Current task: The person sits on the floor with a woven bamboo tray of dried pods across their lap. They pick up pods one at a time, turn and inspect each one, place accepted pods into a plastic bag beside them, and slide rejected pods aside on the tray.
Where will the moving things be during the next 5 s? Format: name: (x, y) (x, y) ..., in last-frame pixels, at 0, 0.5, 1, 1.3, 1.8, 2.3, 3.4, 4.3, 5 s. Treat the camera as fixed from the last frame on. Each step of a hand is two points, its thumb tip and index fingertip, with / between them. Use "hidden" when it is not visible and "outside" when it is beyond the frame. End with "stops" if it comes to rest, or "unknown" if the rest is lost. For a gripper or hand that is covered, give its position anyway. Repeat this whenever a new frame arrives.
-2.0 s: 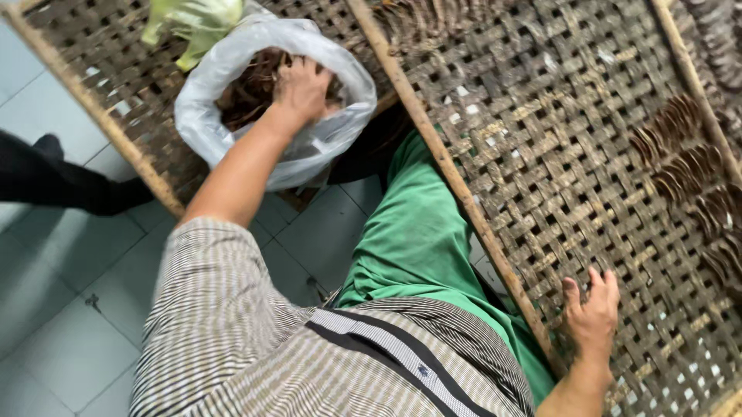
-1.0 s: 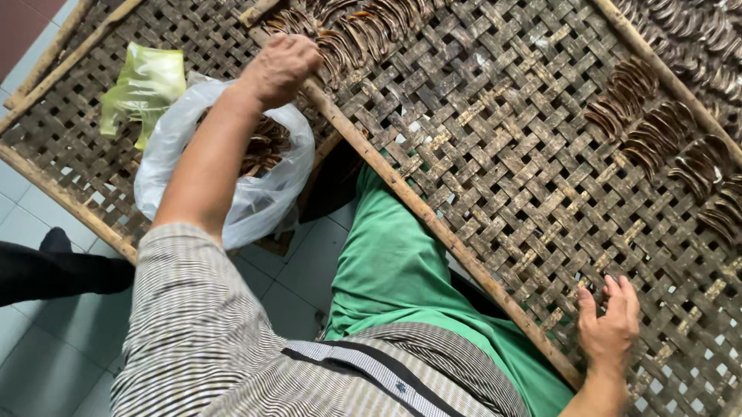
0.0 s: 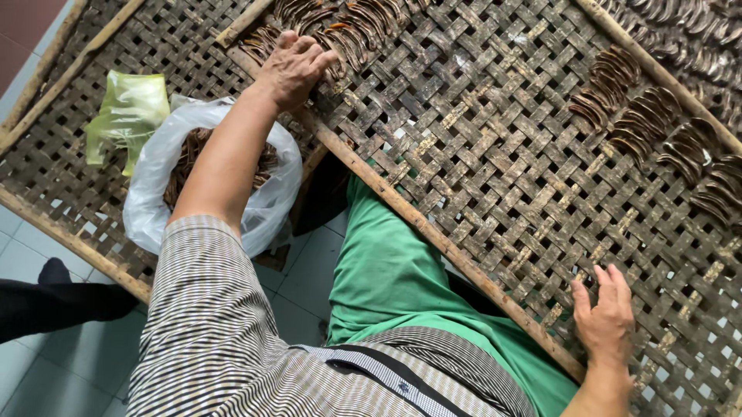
woven bamboo tray: (530, 161) (530, 161) (530, 161) (530, 161) (530, 161) (530, 161) (530, 161) (543, 181) (527, 159)
handful of dried brown pods: (311, 58) (315, 25) (315, 31) (321, 15) (342, 39) (345, 29) (283, 61) hidden hidden
left hand: (313, 63)/(333, 59) (324, 23)/(333, 20) (315, 28)/(323, 26) (327, 17)/(330, 11) (338, 43)/(345, 38) (339, 36)/(349, 29) (253, 88)/(262, 74) (214, 262)/(190, 233) (335, 135)/(316, 119)
right hand: (576, 283)/(600, 266) (574, 280)/(596, 264) (574, 279)/(593, 265) (574, 276)/(592, 266) (575, 277)/(592, 265) (578, 279)/(595, 265) (586, 263)/(595, 258) (402, 245)/(397, 226) (692, 373)/(703, 379)

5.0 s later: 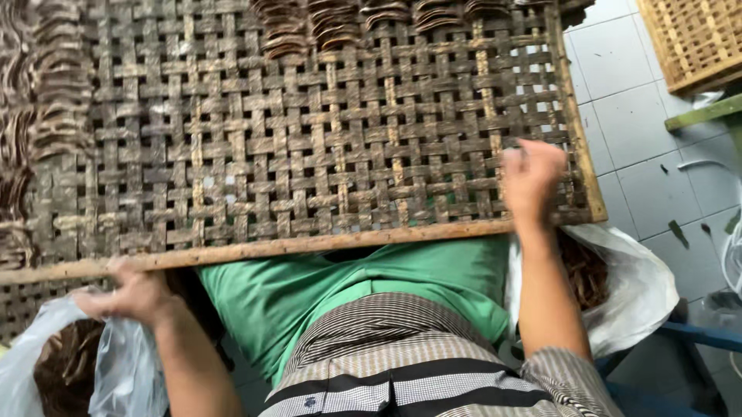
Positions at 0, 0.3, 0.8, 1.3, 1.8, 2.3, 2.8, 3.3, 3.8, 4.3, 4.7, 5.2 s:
woven bamboo tray: (307, 107) (303, 99) (306, 105) (391, 100) (403, 101) stops
bunch of curved dried pods: hidden hidden hidden hidden hidden hidden (80, 320) (93, 375) (119, 370) (122, 371) (112, 367) (119, 369)
small stack of dried pods: hidden hidden (133, 302) (133, 302) (133, 302) (133, 302) (133, 302) (133, 302) (135, 314) (126, 323) stops
left hand: (98, 261)/(80, 262) (91, 267)/(112, 245) (92, 252)/(97, 234) (232, 294)/(232, 264) (295, 294)/(295, 271) (183, 264)/(166, 242) (88, 330)/(75, 330) (120, 367)/(110, 375) (119, 353)/(131, 359) (122, 353)/(132, 358) (109, 354)/(126, 361) (117, 354)/(133, 362)
right hand: (510, 150)/(520, 147) (530, 221)/(523, 250) (566, 186)/(545, 179) (663, 161)/(638, 158) unknown

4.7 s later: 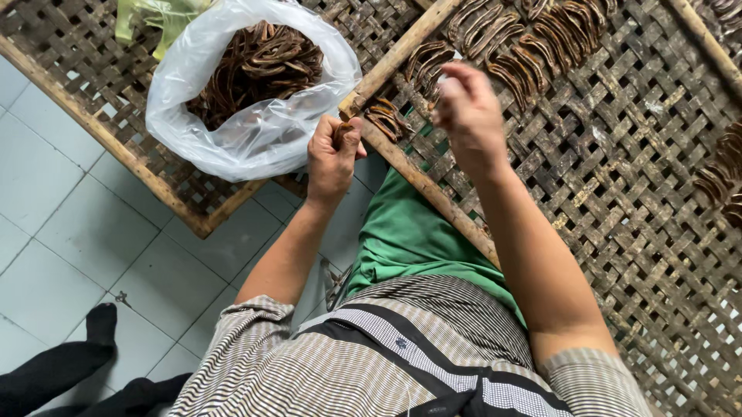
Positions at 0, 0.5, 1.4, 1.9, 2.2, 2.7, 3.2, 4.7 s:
small stack of dried pods: (387, 119) (379, 113) (380, 112) (378, 111) (375, 113) (371, 110) (366, 111) (363, 113)
left hand: (358, 125)/(348, 140) (352, 128)/(342, 144) (351, 128)/(341, 143) (364, 127)/(349, 138) (360, 129)/(345, 137) (357, 128)/(342, 134) (354, 127)/(339, 130) (342, 115)/(346, 103)
right hand: (445, 86)/(442, 72) (386, 107)/(389, 102) (385, 95)/(393, 96) (390, 108)/(397, 104) (388, 116)/(391, 104) (381, 112)/(385, 102) (376, 112)/(375, 104) (362, 120)/(373, 110)

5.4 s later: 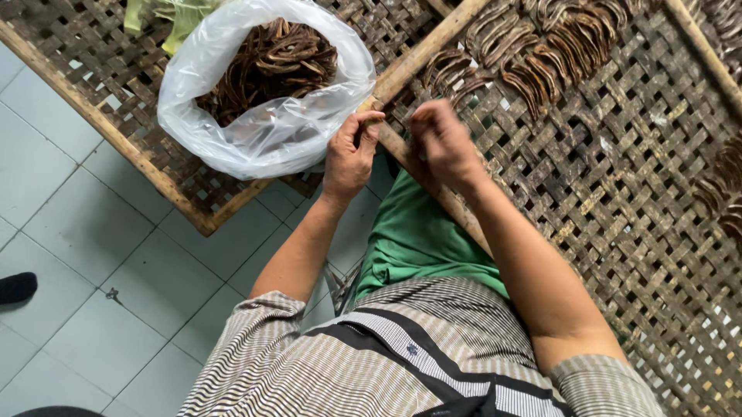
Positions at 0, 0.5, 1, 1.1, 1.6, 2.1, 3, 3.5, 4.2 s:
bunch of curved dried pods: (361, 132) (438, 149) (419, 236) (384, 207) (539, 215) (534, 217) (529, 209) (537, 230) (448, 131)
small stack of dried pods: (420, 137) (481, 172) (469, 255) (487, 249) (558, 237) hidden hidden hidden hidden
left hand: (377, 123)/(380, 117) (461, 154)/(464, 147) (437, 240)/(434, 250) (411, 215)/(410, 229) (546, 228)/(546, 217) (532, 222)/(527, 218) (532, 210)/(537, 200) (546, 234)/(559, 219) (455, 153)/(457, 134)
right hand: (416, 124)/(417, 118) (477, 162)/(473, 157) (471, 265)/(465, 254) (490, 256)/(485, 245) (572, 231)/(555, 210) (585, 222)/(582, 212) (543, 237)/(547, 222) (653, 247)/(593, 185) (676, 253)/(642, 190)

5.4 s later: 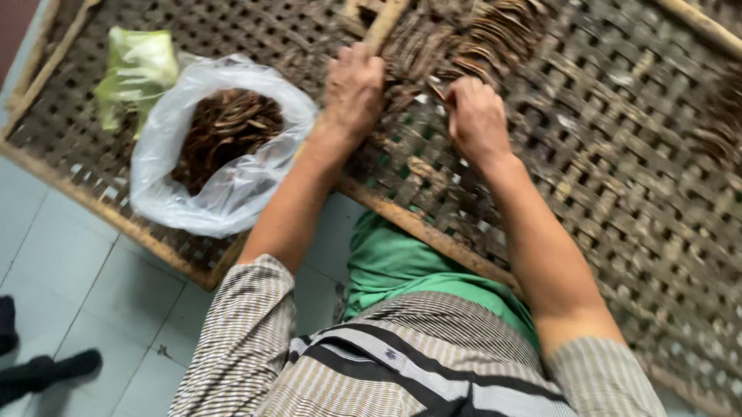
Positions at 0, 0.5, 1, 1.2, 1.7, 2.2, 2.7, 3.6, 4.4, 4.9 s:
bunch of curved dried pods: (388, 93) (400, 89) (398, 97) (398, 97) (402, 90) (399, 91) (400, 85) (399, 96) (405, 47) (403, 8)
cluster of reddish dried pods: (454, 81) (465, 60) (471, 54) (470, 54) (477, 42) (479, 49) (489, 26) (493, 11) (508, 7) (504, 6)
left hand: (373, 77)/(374, 73) (394, 80)/(388, 72) (376, 89)/(385, 71) (374, 81)/(383, 61) (383, 94)/(394, 69) (396, 99)/(410, 65) (401, 99)/(412, 59) (396, 80)/(389, 56) (417, 52)/(411, 35) (406, 24)/(404, 13)
right hand: (454, 105)/(452, 96) (468, 83)/(465, 68) (478, 65)/(480, 52) (478, 68)/(476, 53) (487, 49)/(480, 33) (472, 68)/(482, 41) (494, 43)/(489, 20) (492, 33)/(504, 5) (518, 19)/outside (510, 22)/outside

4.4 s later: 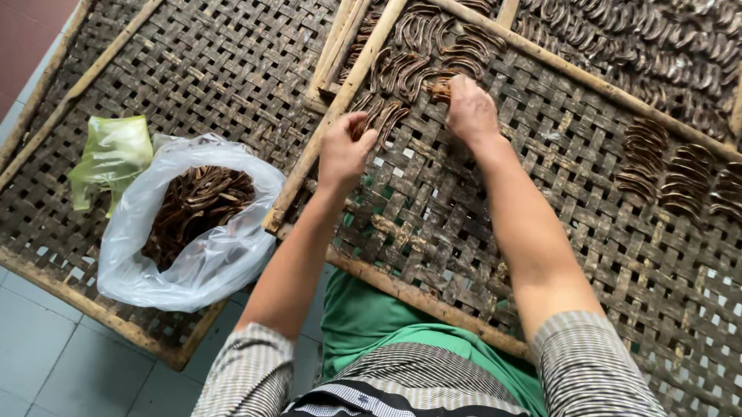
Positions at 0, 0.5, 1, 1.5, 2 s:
bunch of curved dried pods: (358, 127) (355, 95) (371, 85) (369, 97) (371, 68)
cluster of reddish dried pods: (443, 90) (440, 90) (452, 74) (410, 114) (384, 129)
left hand: (369, 131)/(362, 117) (359, 106)/(356, 98) (374, 100)/(366, 89) (372, 104)/(372, 96) (381, 76)/(366, 62)
right hand: (453, 99)/(450, 84) (447, 101)/(446, 84) (457, 87)/(459, 67) (416, 119)/(411, 113) (399, 132)/(381, 126)

